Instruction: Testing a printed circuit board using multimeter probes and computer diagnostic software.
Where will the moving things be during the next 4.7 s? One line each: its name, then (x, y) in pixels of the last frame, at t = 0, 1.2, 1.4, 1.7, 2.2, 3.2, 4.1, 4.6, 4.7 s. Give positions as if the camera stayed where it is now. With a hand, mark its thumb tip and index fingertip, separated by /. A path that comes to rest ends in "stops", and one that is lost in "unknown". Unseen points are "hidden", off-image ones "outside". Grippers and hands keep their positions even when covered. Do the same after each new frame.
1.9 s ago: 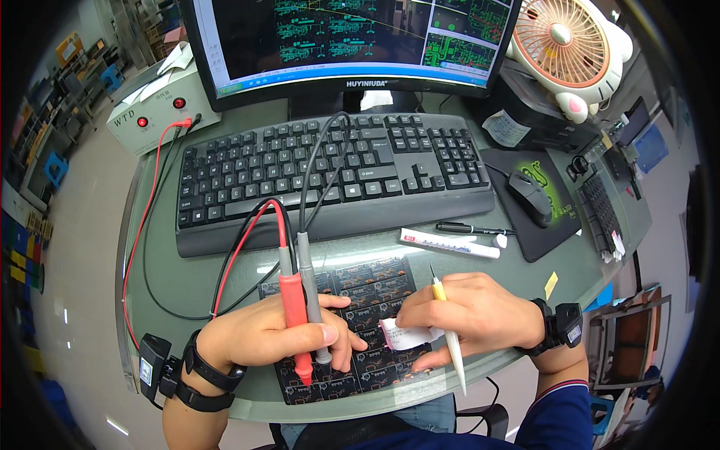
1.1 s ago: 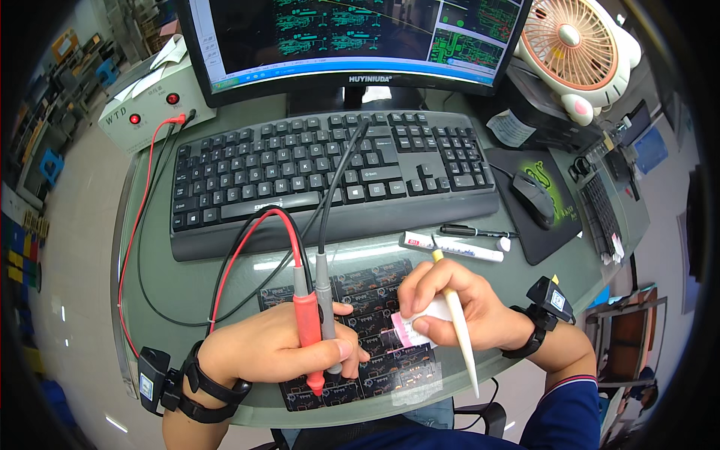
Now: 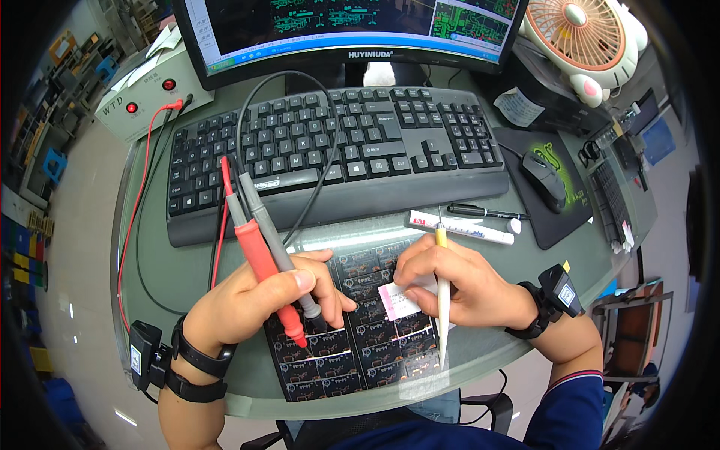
red multimeter probe: (267, 273) (266, 276) (266, 277) (267, 274) (269, 274) (271, 274) (223, 235) (228, 237) (229, 238)
gray multimeter probe: (278, 250) (276, 250) (276, 248) (275, 245) (279, 248) (280, 248) (216, 209) (221, 209) (221, 210)
left hand: (313, 272)/(328, 319) (311, 279)/(327, 322) (311, 279)/(327, 322) (312, 274)/(327, 321) (315, 274)/(328, 319) (316, 274)/(330, 319) (238, 207)/(275, 228) (244, 209)/(281, 228) (245, 210)/(282, 229)
right hand: (410, 298)/(403, 280) (421, 292)/(410, 282) (421, 290)/(410, 279) stops

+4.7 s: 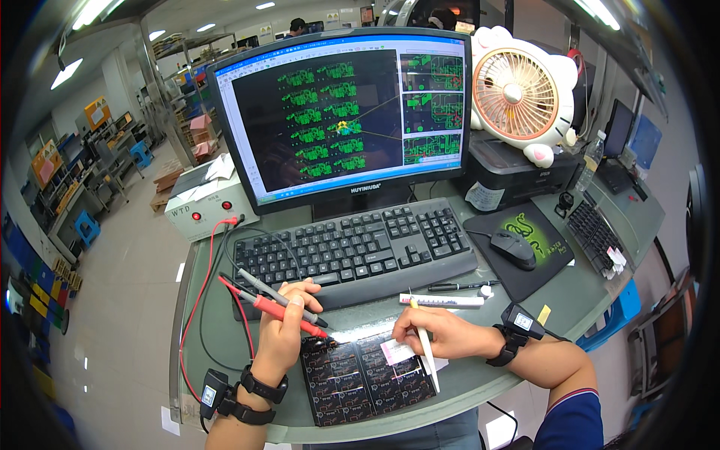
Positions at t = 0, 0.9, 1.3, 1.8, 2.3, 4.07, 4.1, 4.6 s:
gray multimeter probe: (277, 297) (280, 297) (281, 299) (281, 304) (281, 305) (294, 303) stops
white craft knife with yellow collar: (425, 341) (431, 337) (432, 336) (432, 331) stops
left hand: (293, 297)/(316, 310) (297, 297)/(318, 309) (298, 299)/(319, 311) (301, 304)/(319, 324) (303, 304)/(320, 329) (312, 303)/(331, 328) (313, 303)/(331, 327) (319, 304)/(333, 324)
right hand: (408, 343)/(399, 337) (414, 336)/(406, 331) (417, 333)/(408, 328) stops

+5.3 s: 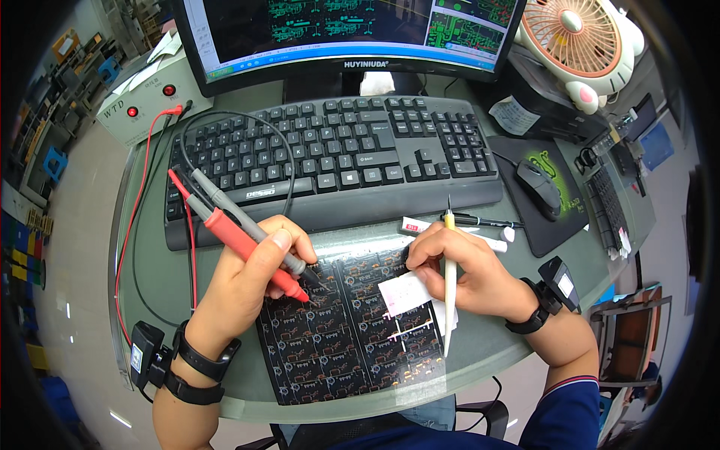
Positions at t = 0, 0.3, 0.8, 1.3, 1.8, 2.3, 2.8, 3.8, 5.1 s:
red multimeter probe: (245, 247) (186, 254) (194, 233) (181, 221) (188, 216) (191, 213) (155, 215) (239, 245) (258, 282)
gray multimeter probe: (248, 225) (188, 224) (187, 207) (177, 195) (182, 193) (184, 189) (155, 198) (248, 218) (259, 247)
white craft knife with yellow collar: (451, 279) (444, 278) (425, 272) (434, 260) (405, 370) (397, 371) (440, 376) (461, 282) (555, 216)
black circuit board panel: (350, 322) (350, 322) (350, 322) (350, 322) (347, 325) (345, 328) (340, 359) (353, 327) (363, 328)
white and pink paper slip: (404, 292) (403, 291) (395, 289) (400, 280) (409, 288) (411, 299) (409, 351) hidden hidden
left hand: (283, 229)/(305, 260) (211, 214)/(253, 236) (211, 206)/(237, 221) (194, 193)/(229, 211) (200, 188)/(235, 208) (199, 184)/(237, 204) (158, 179)/(205, 195) (272, 242)/(307, 272) (311, 288)/(322, 283)
right hand: (420, 271)/(416, 264) (416, 270)/(412, 261) (403, 269)/(403, 257) (411, 260)/(412, 246) (380, 386)/(372, 338) (375, 386)/(368, 349) (416, 345)/(402, 327) (411, 284)/(443, 264) (537, 194)/(546, 175)

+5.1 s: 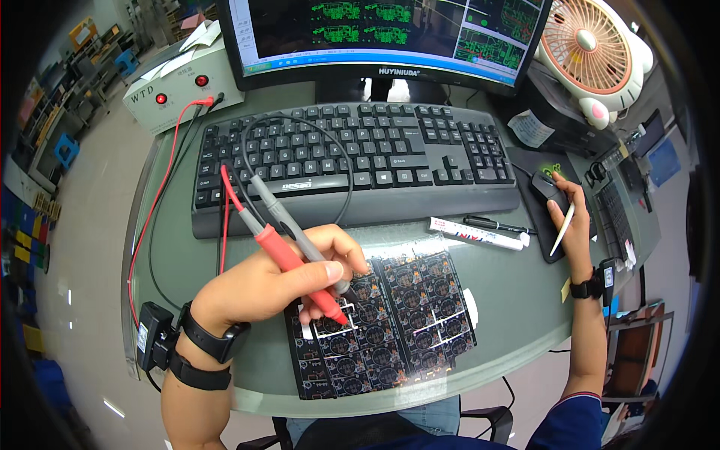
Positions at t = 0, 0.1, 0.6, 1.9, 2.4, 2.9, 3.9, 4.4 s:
red multimeter probe: (292, 267) (291, 262) (303, 284) (310, 282) (308, 282) (316, 281) (318, 292) (304, 291)
gray multimeter probe: (296, 233) (294, 231) (305, 233) (310, 236) (308, 236) (322, 235) (390, 244) (466, 284)
white craft knife with yellow collar: (565, 223) (564, 221) (562, 221) (549, 223) (549, 221) (568, 222) (416, 282) (482, 307)
left hand: (347, 273)/(353, 271) (346, 269)/(361, 265) (353, 305)/(345, 291) (348, 297)/(344, 288) (348, 297)/(344, 288) (358, 301)/(352, 289) (360, 310)/(362, 289) (355, 312)/(338, 296)
right hand: (549, 201)/(558, 184) (549, 199)/(558, 181) (548, 200)/(557, 182) (538, 210)/(545, 189) (539, 210)/(547, 189) (557, 198)/(566, 178) (366, 269)/(381, 253) (426, 315)/(427, 301)

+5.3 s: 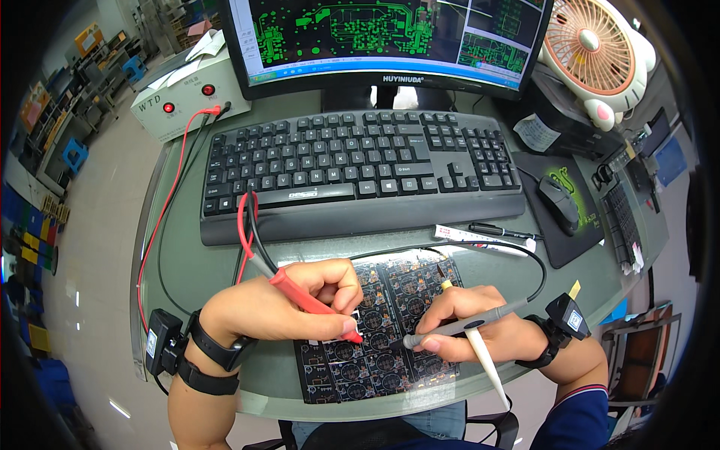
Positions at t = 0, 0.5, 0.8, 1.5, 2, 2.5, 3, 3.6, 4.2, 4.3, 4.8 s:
red multimeter probe: (305, 300) (308, 304) (309, 304) (308, 308) (309, 310) (311, 322) (311, 312) (309, 314) stops
gray multimeter probe: (467, 323) (465, 324) (465, 324) (463, 324) (462, 325) (456, 324) (453, 315) (456, 316) (474, 320) stops
left hand: (356, 332)/(330, 308) (360, 334)/(332, 312) (361, 334)/(332, 311) (358, 338)/(330, 316) (358, 337)/(329, 317) (354, 343)/(328, 325) (353, 334)/(328, 317) (355, 337)/(328, 322) stops

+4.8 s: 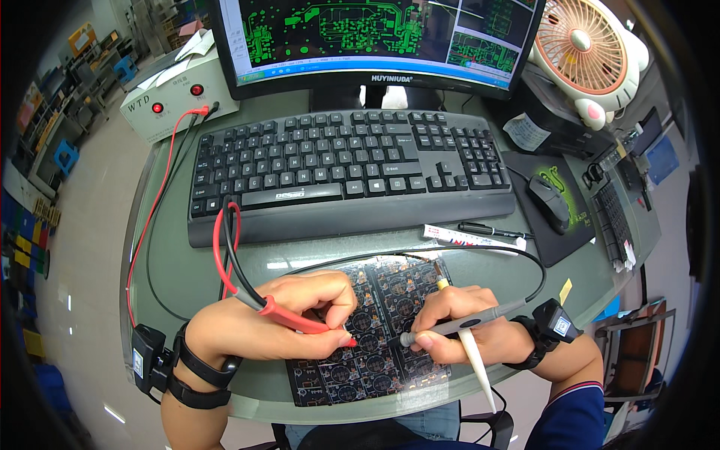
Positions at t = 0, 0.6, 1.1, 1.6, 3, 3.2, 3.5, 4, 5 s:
red multimeter probe: (297, 322) (297, 322) (298, 322) (297, 320) (296, 322) (297, 321) (297, 321) (303, 316) (299, 280)
gray multimeter probe: (464, 323) (463, 323) (461, 324) (457, 318) (459, 319) (462, 319) (461, 320) (405, 273) (296, 240)
white craft knife with yellow collar: (468, 341) (466, 342) (461, 345) (464, 343) (465, 340) (466, 340) (464, 341) (426, 320) (532, 273)
white paint marker: (471, 241) (471, 241) (471, 241) (471, 241) (471, 241) (471, 241) (471, 241) (471, 241) (495, 215)
left hand: (346, 342)/(315, 326) (346, 344)/(316, 326) (344, 343)/(316, 327) (345, 341)/(317, 324) (346, 343)/(317, 328) (347, 343)/(319, 327) (347, 342)/(317, 325) (357, 337)/(378, 288) (332, 266)/(354, 316)
right hand: (413, 344)/(424, 332) (410, 348)/(424, 333) (406, 347)/(424, 334) (409, 342)/(420, 333) (408, 341)/(420, 329) (409, 342)/(421, 329) (408, 342)/(420, 332) (371, 302)/(376, 280) (496, 251)/(490, 213)

